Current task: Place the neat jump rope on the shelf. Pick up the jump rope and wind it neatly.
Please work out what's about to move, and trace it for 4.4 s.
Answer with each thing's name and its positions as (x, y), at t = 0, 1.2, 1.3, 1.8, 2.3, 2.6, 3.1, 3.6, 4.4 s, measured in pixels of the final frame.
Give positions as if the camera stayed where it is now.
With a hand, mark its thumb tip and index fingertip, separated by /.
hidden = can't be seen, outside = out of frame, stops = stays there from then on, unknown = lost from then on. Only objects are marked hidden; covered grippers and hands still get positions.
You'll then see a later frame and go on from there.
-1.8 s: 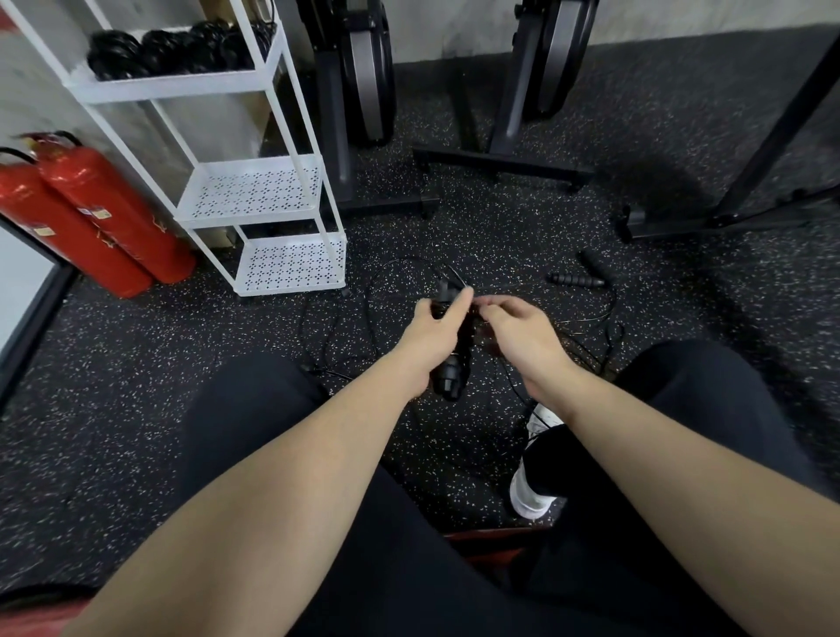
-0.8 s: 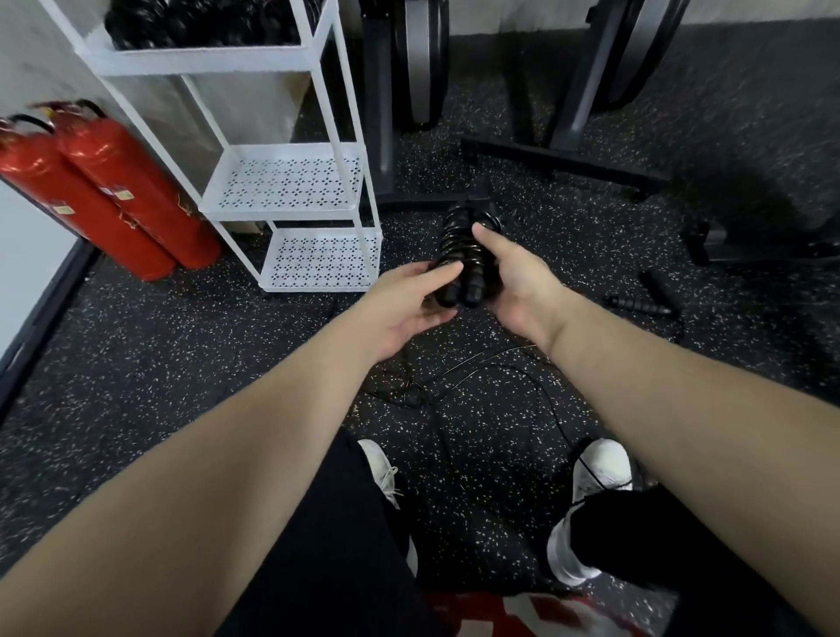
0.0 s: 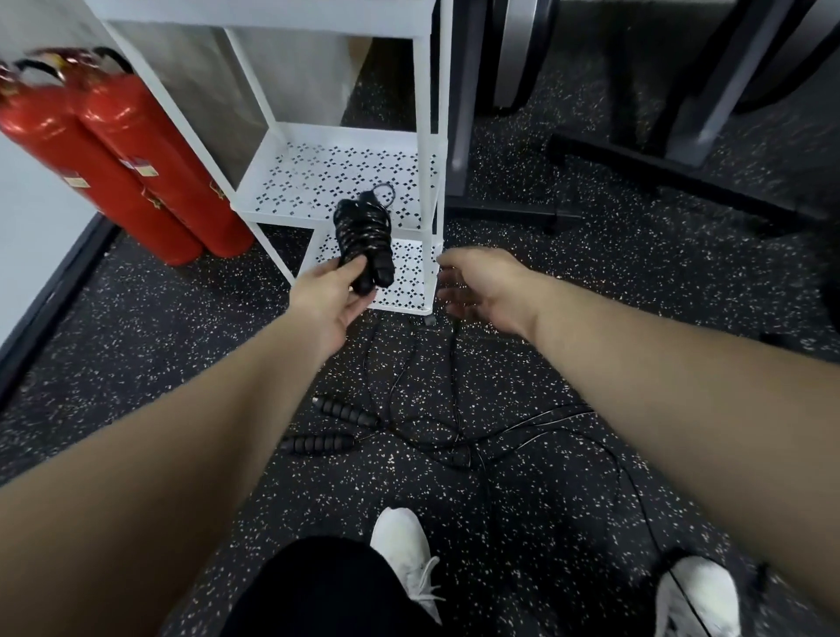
coiled black jump rope: (364, 239) (406, 185) stops
black jump rope with foam handles: (564, 431) (564, 431) (564, 431) (564, 431) (564, 431) (564, 431) (569, 420) (620, 417) (651, 501)
left hand: (367, 266)/(347, 264) (408, 224)/(410, 214) (434, 258)/(437, 255) (583, 450)/(585, 454) (541, 472)/(549, 466) (536, 477)/(539, 461) (574, 474)/(572, 451) (609, 472)/(603, 471) outside
right hand: (438, 261)/(438, 266) (509, 291)/(499, 303) (531, 305)/(521, 319) (659, 451)/(650, 446) (639, 517)/(635, 504) (618, 513)/(626, 504) (628, 439)/(618, 461) (710, 532)/(696, 529) outside/(838, 520)

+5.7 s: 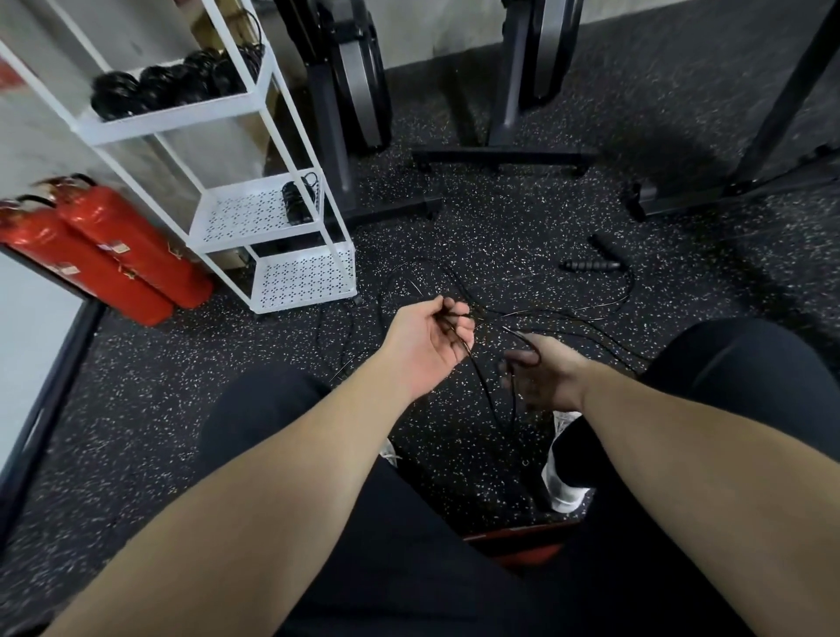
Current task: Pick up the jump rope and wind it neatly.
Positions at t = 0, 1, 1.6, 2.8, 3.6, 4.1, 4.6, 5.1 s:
black jump rope with foam handles: (483, 361) (508, 332) (491, 360) (485, 365) (497, 358) (506, 346) (490, 391) (506, 387)
left hand: (444, 309)/(452, 310) (502, 315)/(522, 379) (464, 275)/(472, 280) (461, 277)/(468, 293) (507, 307)/(521, 332) (459, 249)/(491, 276) (502, 363)/(509, 382) (473, 304)/(485, 315)
right hand: (517, 339)/(502, 358) (534, 259)/(545, 247) (504, 390)/(459, 386) (464, 388)/(455, 392) (538, 275)/(492, 292) (482, 332)/(492, 379) (546, 252)/(527, 283) (475, 379)/(474, 353)

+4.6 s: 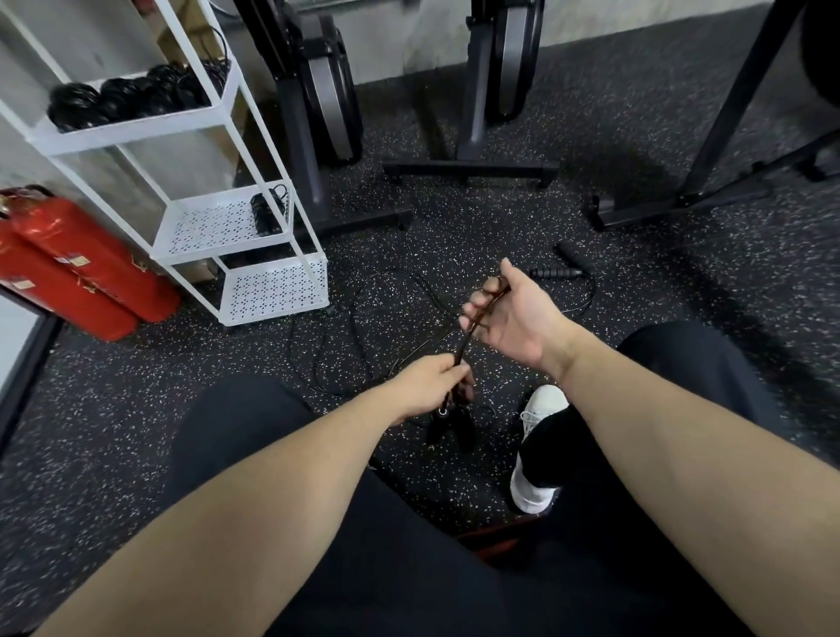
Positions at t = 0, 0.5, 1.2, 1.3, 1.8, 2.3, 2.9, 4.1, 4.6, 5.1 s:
black jump rope with foam handles: (454, 394) (469, 390) (469, 347) (468, 336) (450, 322) (452, 320) (390, 297) (383, 296) (391, 285) (468, 340)
left hand: (465, 367)/(471, 385) (435, 310)/(446, 321) (493, 352)/(475, 345) (486, 348)/(469, 338) (444, 336)/(443, 334) (450, 333)/(450, 334) (403, 299)/(404, 298) (397, 307)/(396, 314) (402, 315)/(419, 308) (448, 389)/(475, 354)
right hand: (502, 260)/(484, 289) (437, 383)/(437, 358) (469, 302)/(476, 307) (465, 293)/(469, 303) (496, 275)/(512, 272) (505, 260)/(508, 297) (472, 292)/(454, 282) (445, 334)/(439, 352) (465, 321)/(487, 341) (498, 332)/(498, 337)

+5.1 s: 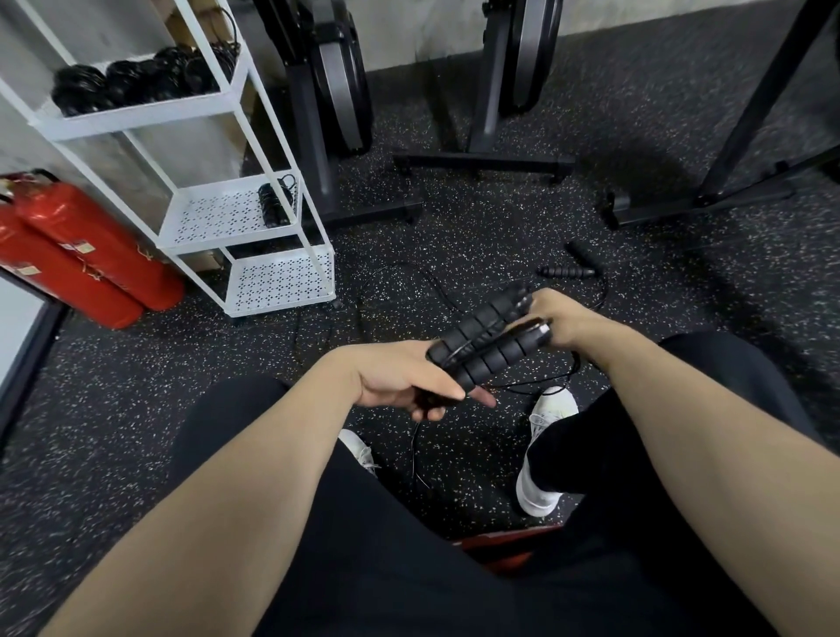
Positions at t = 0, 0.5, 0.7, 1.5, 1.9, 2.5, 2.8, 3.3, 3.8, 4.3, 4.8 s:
black jump rope with foam handles: (483, 344) (494, 387) (490, 382) (449, 324) (439, 316) (447, 299) (440, 290) (467, 302) (494, 399) (481, 387) (467, 353)
left hand: (463, 397)/(490, 360) (453, 420)/(459, 390) (451, 412)/(451, 387) (454, 354)/(445, 351) (460, 352)/(463, 339) (454, 337)/(458, 320) (441, 333)/(447, 310) (436, 343)/(454, 329) (452, 408)/(489, 380) (452, 419)/(459, 367) (453, 382)/(446, 359)
right hand: (512, 336)/(514, 342) (470, 345)/(492, 346) (461, 344)/(483, 351) (436, 333)/(456, 360) (441, 322)/(469, 349) (476, 331)/(491, 356) (486, 335)/(487, 356) (495, 346)/(516, 361) (488, 367)/(499, 367) (471, 362)/(477, 379) (468, 328)/(476, 349)

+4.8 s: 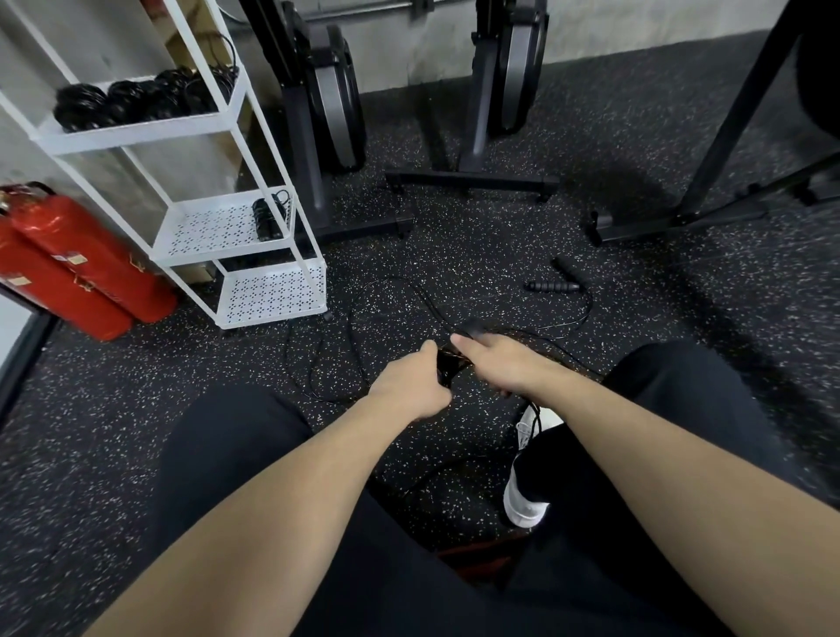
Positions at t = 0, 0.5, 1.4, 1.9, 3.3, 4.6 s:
black jump rope with foam handles: (451, 361) (442, 350) (443, 318) (441, 316) (422, 316) (472, 420)
left hand: (439, 390)/(432, 368) (444, 386)/(446, 366) (453, 324)/(451, 319) (436, 306)/(436, 315) (410, 309)/(433, 326) (465, 402)/(475, 398)
right hand: (452, 337)/(461, 358) (444, 351)/(454, 375) (453, 329)/(451, 336) (448, 324)/(457, 334) (458, 345)/(461, 367) (467, 378)/(477, 374)

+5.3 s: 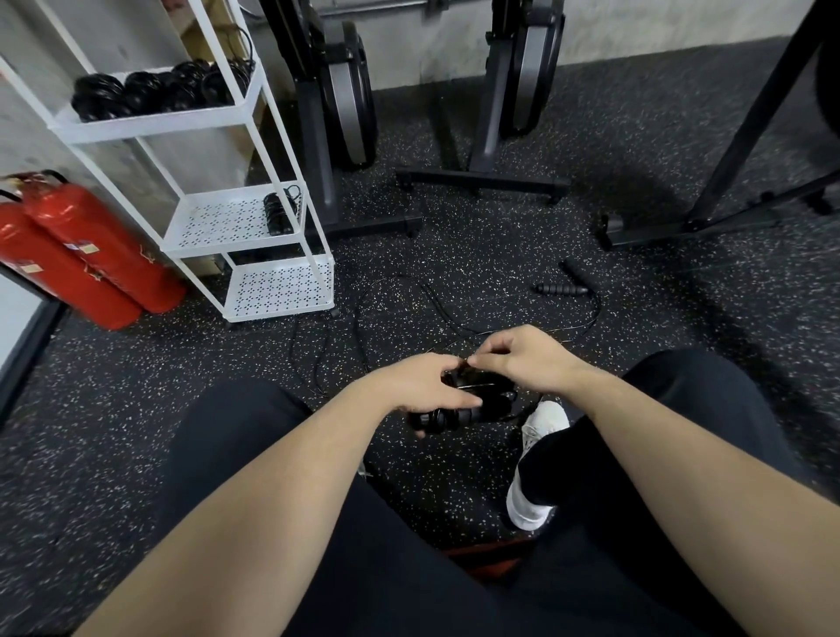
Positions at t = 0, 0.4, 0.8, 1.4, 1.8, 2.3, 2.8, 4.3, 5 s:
black jump rope with foam handles: (466, 401) (453, 358) (454, 349) (447, 359) (449, 346) (449, 336) (413, 328) (465, 417) (459, 391)
left hand: (479, 400)/(468, 383) (471, 365)/(459, 343) (452, 362)/(458, 332) (453, 354)/(450, 351) (458, 332)/(454, 338) (449, 318)/(448, 331) (405, 319)/(422, 333) (477, 406)/(473, 394) (481, 399)/(454, 395)
right hand: (469, 358)/(470, 366) (472, 350)/(479, 347) (461, 354)/(464, 378) (468, 323)/(467, 364) (468, 321)/(477, 355) (458, 334)/(482, 362) (455, 338)/(456, 367) (477, 390)/(483, 397) (468, 374)/(459, 373)

